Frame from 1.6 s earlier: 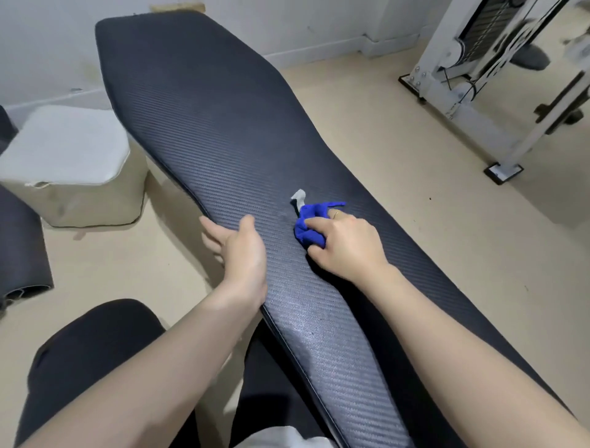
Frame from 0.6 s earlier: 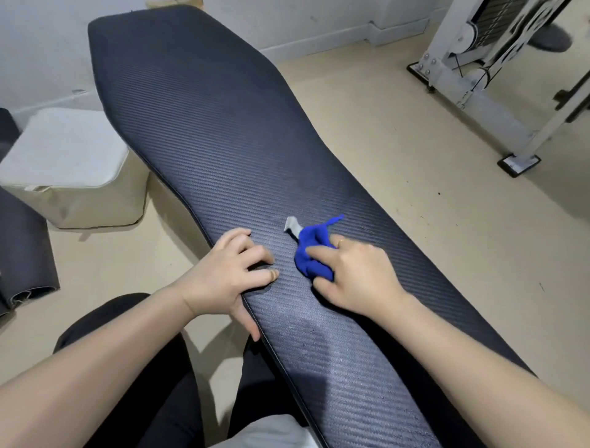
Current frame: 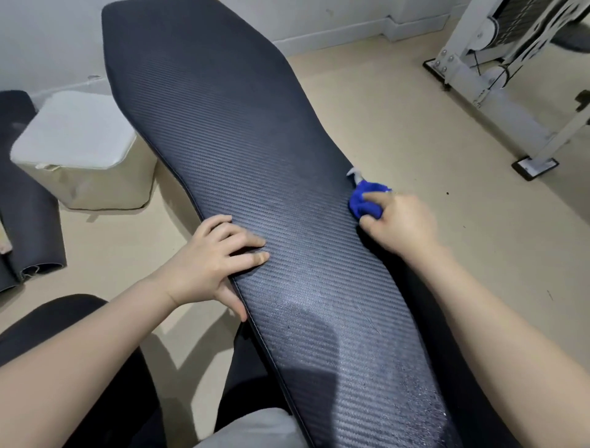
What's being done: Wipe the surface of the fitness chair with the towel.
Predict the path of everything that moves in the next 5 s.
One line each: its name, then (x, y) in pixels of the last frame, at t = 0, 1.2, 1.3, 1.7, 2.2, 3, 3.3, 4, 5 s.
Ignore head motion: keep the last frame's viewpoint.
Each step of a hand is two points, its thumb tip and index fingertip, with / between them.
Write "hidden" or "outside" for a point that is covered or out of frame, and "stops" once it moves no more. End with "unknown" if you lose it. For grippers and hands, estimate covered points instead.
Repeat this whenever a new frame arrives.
blue towel: (367, 199) (276, 281) (265, 304) (270, 328) (281, 352) (349, 312) (404, 289) (284, 208) (385, 304)
left hand: (256, 312)/(268, 252) (241, 331)/(238, 293) (242, 332)/(235, 296) (252, 332)/(247, 275) (258, 361)/(240, 298) (264, 359)/(241, 301) (261, 350)/(243, 297) (204, 278)/(226, 261) (304, 363)/(255, 328)
right hand: (363, 215)/(358, 209) (273, 304)/(273, 289) (261, 329)/(259, 317) (265, 359)/(265, 339) (276, 389)/(269, 348) (341, 337)/(342, 312) (398, 310)/(397, 295) (292, 219)/(286, 202) (389, 321)/(377, 305)

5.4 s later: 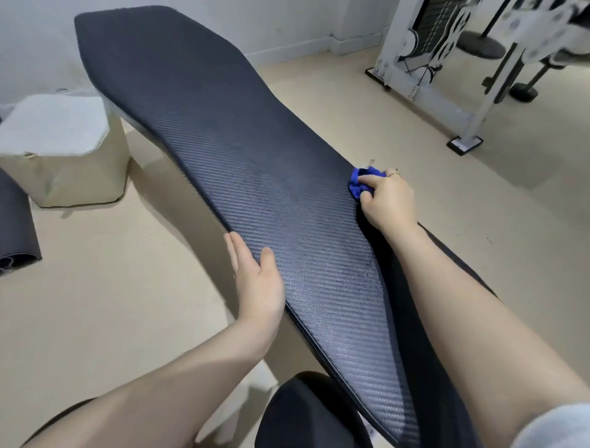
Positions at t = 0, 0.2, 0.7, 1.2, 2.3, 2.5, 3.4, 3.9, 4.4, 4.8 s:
blue towel: (365, 181) (364, 199) (293, 256) (296, 298) (393, 221) (381, 280) (339, 337) (359, 369) (356, 323) (389, 305)
left hand: (260, 246)/(229, 227) (264, 248)/(230, 229) (248, 249)/(231, 227) (272, 274)/(254, 261) (284, 284)/(253, 265) (287, 284)/(254, 264) (272, 289)/(264, 267) (298, 308)/(292, 290) (301, 307)/(280, 289) (299, 308)/(279, 287)
right hand: (368, 190)/(356, 180) (375, 210)/(360, 201) (308, 266)/(292, 256) (312, 316)/(297, 309) (396, 235)/(383, 222) (393, 304)/(372, 289) (363, 372)/(343, 356) (381, 401)/(350, 380) (376, 348)/(355, 329) (405, 330)/(384, 314)

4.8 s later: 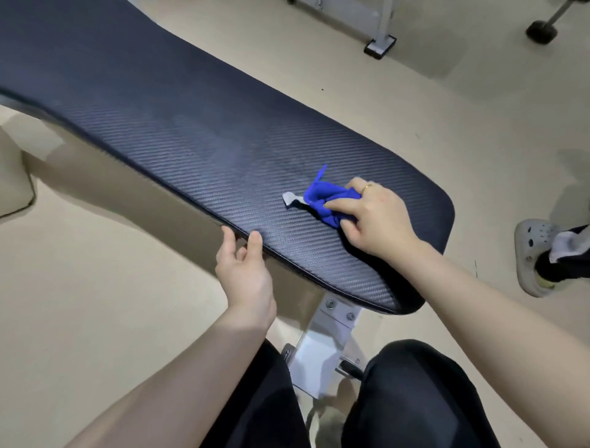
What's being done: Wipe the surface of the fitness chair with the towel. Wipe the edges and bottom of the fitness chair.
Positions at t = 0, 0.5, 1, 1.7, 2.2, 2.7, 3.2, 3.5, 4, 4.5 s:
blue towel: (329, 201) (358, 153) (354, 148) (363, 208) (353, 276) (383, 246) (414, 185) (413, 159) (467, 270) (450, 247)
left hand: (254, 232)/(232, 222) (253, 232)/(227, 225) (250, 233)/(230, 234) (295, 255)/(278, 243) (293, 254)/(269, 251) (291, 253)/(272, 247) (290, 264)/(252, 257) (296, 266)/(253, 248) (360, 293)/(348, 284) (361, 299)/(329, 274)
right hand: (346, 215)/(329, 212) (365, 166)/(351, 160) (358, 160)/(343, 149) (375, 216)/(351, 209) (378, 276)/(350, 276) (415, 261)/(389, 257) (428, 202)/(398, 185) (422, 177)/(403, 160) (469, 261)/(466, 253) (459, 235)/(443, 236)

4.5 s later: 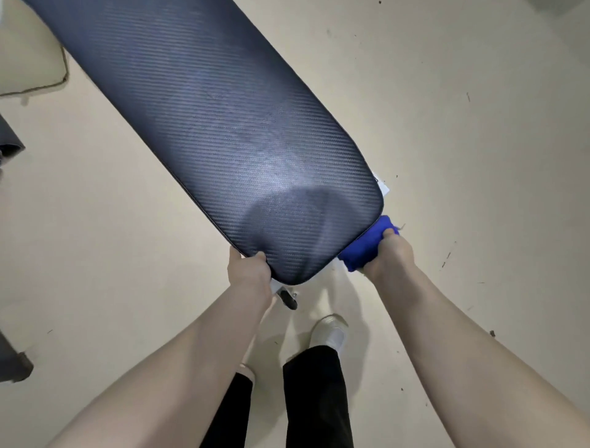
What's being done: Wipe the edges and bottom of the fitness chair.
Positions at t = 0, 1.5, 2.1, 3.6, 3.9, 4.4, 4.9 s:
blue towel: (367, 244) (349, 101) (350, 116) outside outside outside outside
left hand: (260, 260)/(248, 233) (331, 103)/(335, 99) (338, 100)/(328, 109) outside outside outside outside
right hand: (375, 237)/(370, 232) (359, 99)/(353, 89) (358, 131)/(344, 133) outside outside outside outside

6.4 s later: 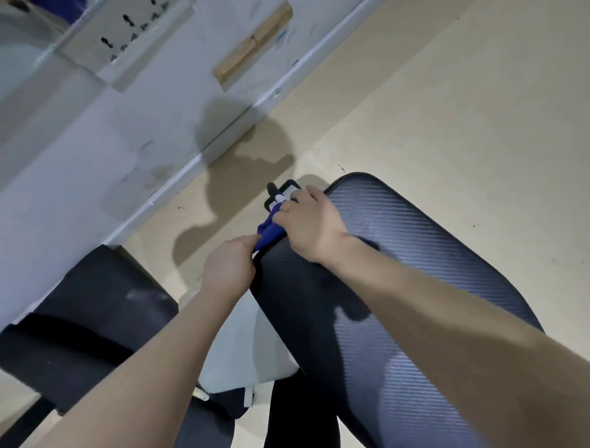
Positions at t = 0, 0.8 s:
blue towel: (270, 230) (235, 296)
left hand: (243, 253)/(262, 244) (217, 318)/(229, 328)
right hand: (292, 222)/(284, 224) (238, 309)/(244, 307)

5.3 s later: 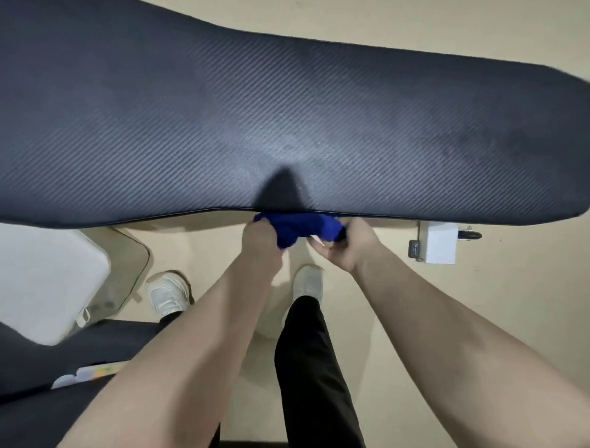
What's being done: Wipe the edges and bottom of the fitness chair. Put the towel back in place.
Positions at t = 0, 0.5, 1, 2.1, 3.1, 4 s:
blue towel: (300, 226) (381, 229) (361, 231) outside (91, 350) (32, 283)
left hand: (267, 221)/(271, 218) (348, 227)/(361, 218) (337, 226)/(350, 222) (504, 233)/(484, 218) (44, 350)/(85, 311) (33, 299)/(3, 298)
right hand: (329, 230)/(317, 219) (414, 226)/(415, 222) (387, 227)/(393, 222) outside (86, 356)/(46, 367) (37, 268)/(37, 252)

